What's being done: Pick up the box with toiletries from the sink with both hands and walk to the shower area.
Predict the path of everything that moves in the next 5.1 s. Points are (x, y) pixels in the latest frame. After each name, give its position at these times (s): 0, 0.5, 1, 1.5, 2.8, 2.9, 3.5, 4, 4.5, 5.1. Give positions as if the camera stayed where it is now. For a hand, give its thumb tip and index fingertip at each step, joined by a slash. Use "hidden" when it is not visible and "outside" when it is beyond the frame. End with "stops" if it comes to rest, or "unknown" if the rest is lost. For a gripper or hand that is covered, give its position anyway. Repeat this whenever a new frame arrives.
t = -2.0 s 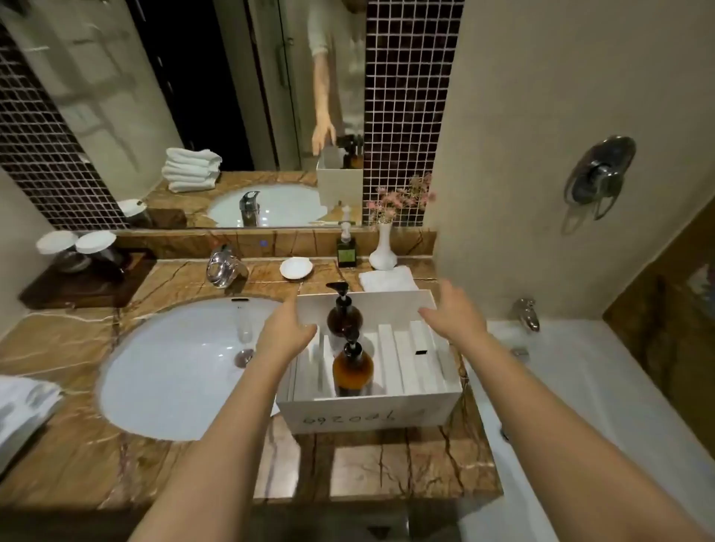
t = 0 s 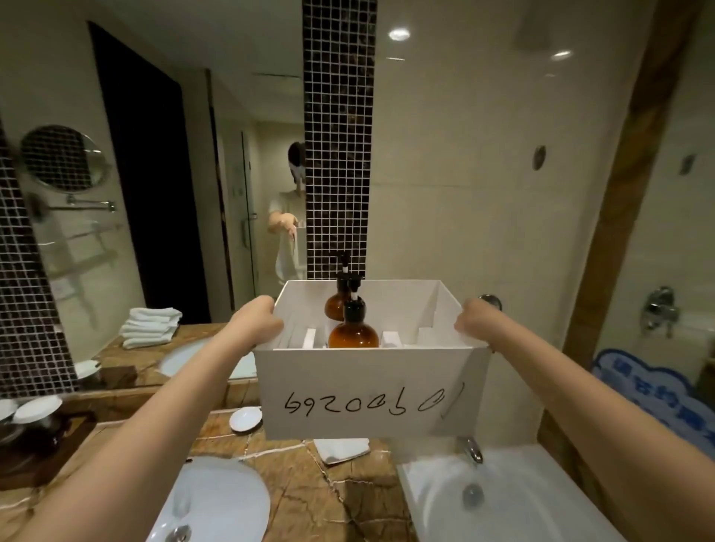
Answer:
white box with handwritten numbers: (369, 360) (451, 358) outside hidden hidden hidden hidden hidden hidden hidden
amber pump bottle with white label: (342, 307) (429, 300) (692, 357) hidden hidden hidden hidden hidden hidden hidden
amber pump bottle with black label: (353, 336) (439, 332) (712, 422) hidden hidden hidden hidden hidden hidden hidden
left hand: (268, 321)/(268, 320) (359, 307)/(365, 308) (547, 332)/(557, 330) unknown
right hand: (464, 321)/(461, 328) (575, 339)/(574, 341) outside unknown

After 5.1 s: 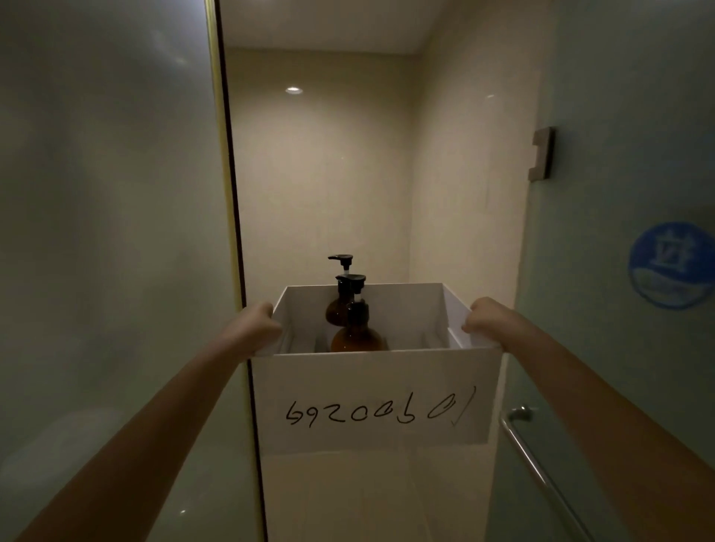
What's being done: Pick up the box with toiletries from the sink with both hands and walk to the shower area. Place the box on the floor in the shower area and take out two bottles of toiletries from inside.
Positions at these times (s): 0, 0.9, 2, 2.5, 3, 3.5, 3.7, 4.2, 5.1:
white box with handwritten numbers: (373, 367) (369, 304) (317, 290) (271, 284) (234, 300) (223, 352) (224, 379) (224, 444) (234, 515)
amber pump bottle with white label: (340, 312) (352, 275) (302, 271) (251, 267) (211, 290) (198, 348) (199, 377) (201, 446) (214, 522)
amber pump bottle with black label: (357, 340) (360, 290) (312, 279) (269, 274) (238, 292) (227, 347) (228, 375) (227, 443) (239, 516)
left hand: (268, 334)/(271, 331) (317, 283)/(317, 281) (275, 281)/(278, 280) (233, 278)/(234, 278) (210, 303)/(206, 305) (203, 366)/(195, 369) (204, 397)/(197, 399) (206, 471)/(199, 473) outside
right hand: (467, 329)/(469, 328) (422, 288)/(421, 291) (349, 272)/(347, 275) (294, 266)/(291, 269) (244, 279)/(240, 284) (230, 329)/(226, 333) (231, 354)/(228, 358) (230, 414)/(227, 418) (238, 482)/(238, 485)

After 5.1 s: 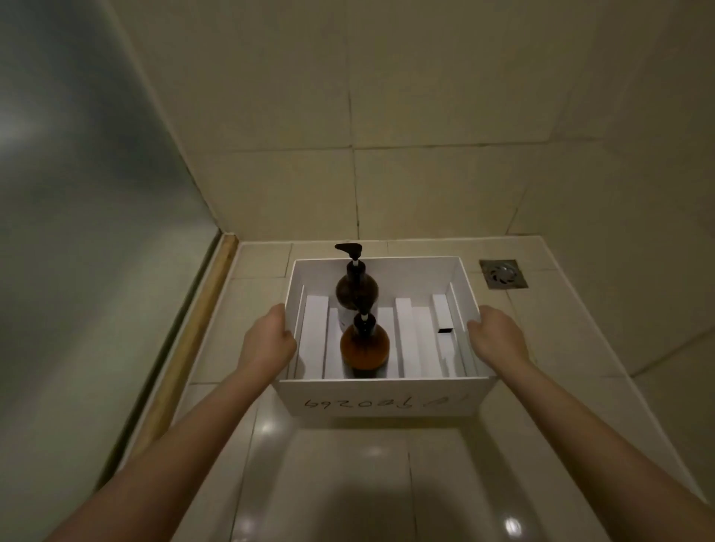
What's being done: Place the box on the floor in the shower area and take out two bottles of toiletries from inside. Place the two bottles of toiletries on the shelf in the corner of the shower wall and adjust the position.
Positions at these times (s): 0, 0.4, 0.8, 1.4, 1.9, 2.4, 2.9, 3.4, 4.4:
white box with handwritten numbers: (383, 339) (368, 380) (364, 387) (363, 379) (363, 379) (363, 379) (363, 379) (363, 379) hidden
amber pump bottle with white label: (356, 294) (345, 335) (343, 347) (340, 347) (343, 345) (335, 341) (270, 240) (238, 103) hidden
amber pump bottle with black label: (364, 349) (351, 391) (348, 402) (345, 402) (343, 405) (350, 397) (394, 252) (406, 137) hidden
left hand: (285, 330)/(288, 317) (284, 372)/(286, 360) (284, 385)/(285, 369) (320, 356)/(310, 322) (354, 367)/(340, 336) (351, 357)/(336, 324) (291, 247)/(275, 199) (270, 128)/(246, 56) unknown
right hand: (476, 318)/(473, 321) (452, 364)/(450, 368) (445, 375)/(443, 375) (365, 413)/(364, 361) (336, 427)/(339, 375) (338, 417)/(342, 375) (378, 261)/(402, 206) (385, 142)/(408, 86) unknown

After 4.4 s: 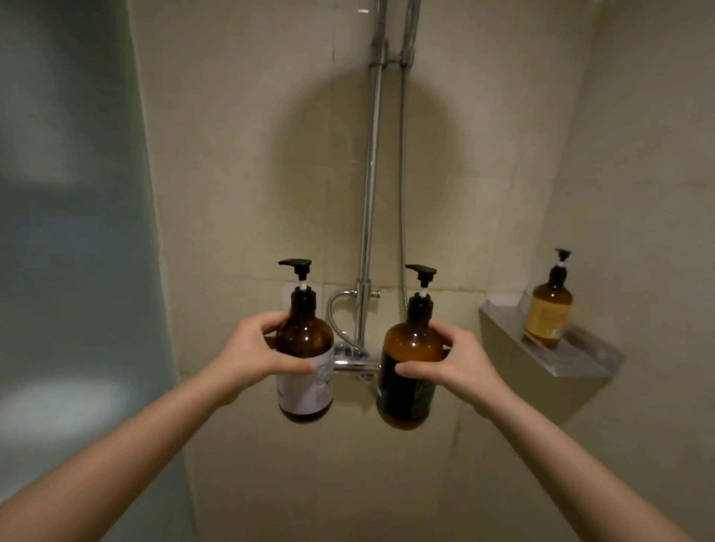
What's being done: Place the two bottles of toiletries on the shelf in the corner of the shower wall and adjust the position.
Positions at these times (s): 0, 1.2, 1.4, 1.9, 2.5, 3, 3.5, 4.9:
amber pump bottle with white label: (305, 363) (479, 245) (495, 244) (505, 253) (511, 275) (514, 281) (504, 272) (493, 260)
amber pump bottle with black label: (410, 370) (584, 280) (597, 281) (591, 293) (574, 315) (567, 314) stops
left hand: (317, 373)/(311, 324) (495, 246)/(482, 213) (511, 245)/(495, 214) (523, 255)/(516, 232) (530, 282)/(528, 262) (532, 291)/(532, 270) (526, 279)/(514, 254) (546, 297)/(555, 276)
right hand: (394, 367)/(407, 322) (568, 270)/(591, 245) (578, 272)/(614, 248) (577, 286)/(631, 273) (565, 312)/(613, 304) (564, 316)/(604, 304) (564, 315)/(614, 303) (570, 310)/(612, 305)

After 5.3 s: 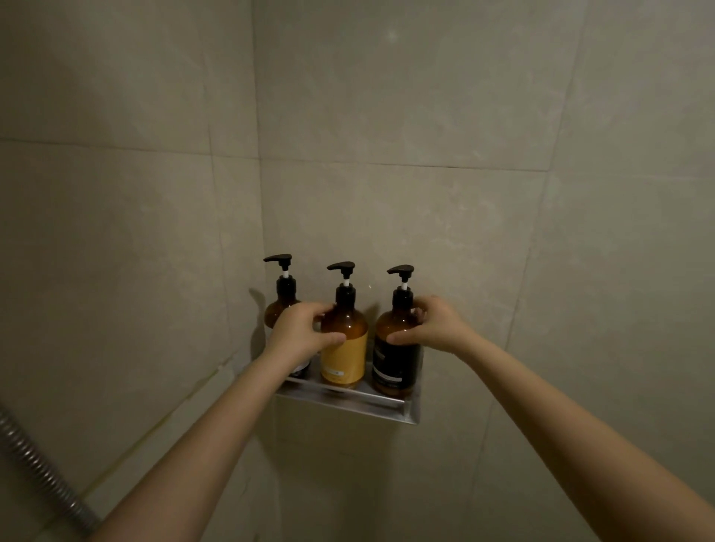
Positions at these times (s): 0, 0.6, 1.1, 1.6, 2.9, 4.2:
left hand: (345, 334)/(332, 299) (345, 330)/(331, 303) (342, 329)/(330, 300) (380, 342)/(369, 314) (413, 343)/(388, 310) (345, 335)/(323, 308)
right hand: (383, 338)/(401, 307) (390, 338)/(406, 312) (390, 338)/(405, 308) (404, 277)/(396, 248) (407, 274)/(396, 263) (344, 269)/(335, 256)

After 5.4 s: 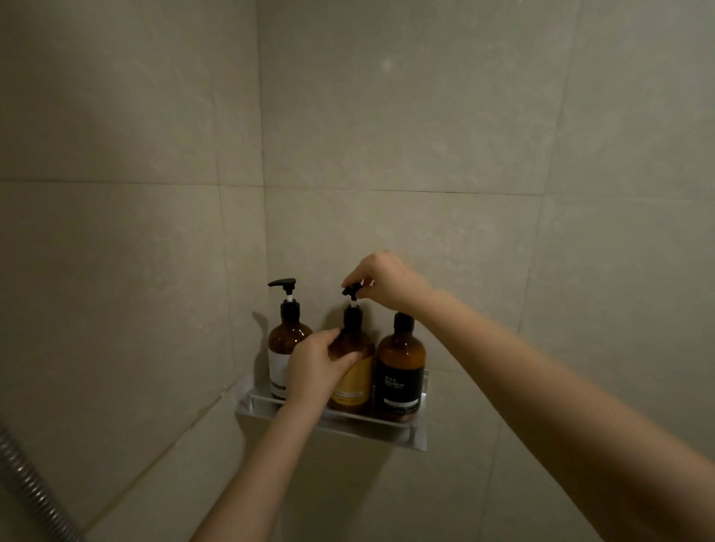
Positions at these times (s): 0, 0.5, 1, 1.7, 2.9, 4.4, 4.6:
amber pump bottle with white label: (287, 355) (287, 355) (290, 357) (296, 358) (303, 358) stops
left hand: (360, 352)/(340, 325) (340, 337)/(331, 323) (295, 369)/(282, 345) (312, 371)/(287, 346) (323, 385)/(294, 351) (318, 377)/(283, 344) (323, 376)/(287, 342)
right hand: (358, 291)/(343, 280) (365, 280)/(337, 265) (288, 284)/(284, 271) (295, 289)/(285, 277) (306, 287)/(294, 278) (401, 333)/(426, 310) (383, 391)/(406, 355)

